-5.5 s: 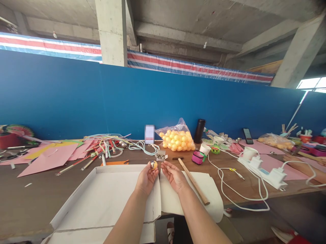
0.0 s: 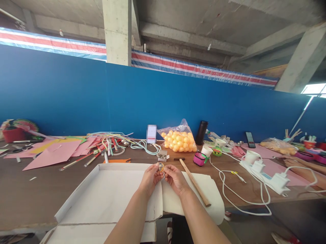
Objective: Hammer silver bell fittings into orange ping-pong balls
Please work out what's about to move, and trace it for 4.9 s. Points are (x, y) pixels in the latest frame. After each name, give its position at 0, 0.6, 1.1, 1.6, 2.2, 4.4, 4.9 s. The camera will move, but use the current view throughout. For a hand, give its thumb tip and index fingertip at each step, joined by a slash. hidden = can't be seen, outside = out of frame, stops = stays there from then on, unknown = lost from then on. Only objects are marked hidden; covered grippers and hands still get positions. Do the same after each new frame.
small hammer with wooden handle: (193, 180) (193, 180) (193, 180) (193, 180) (191, 179) (172, 190) (170, 192)
right hand: (165, 166)/(162, 165) (164, 167)/(162, 165) (163, 167)/(161, 164) (169, 167)/(168, 169) (189, 178)/(191, 180) (174, 210)/(169, 199) (173, 210)/(169, 200)

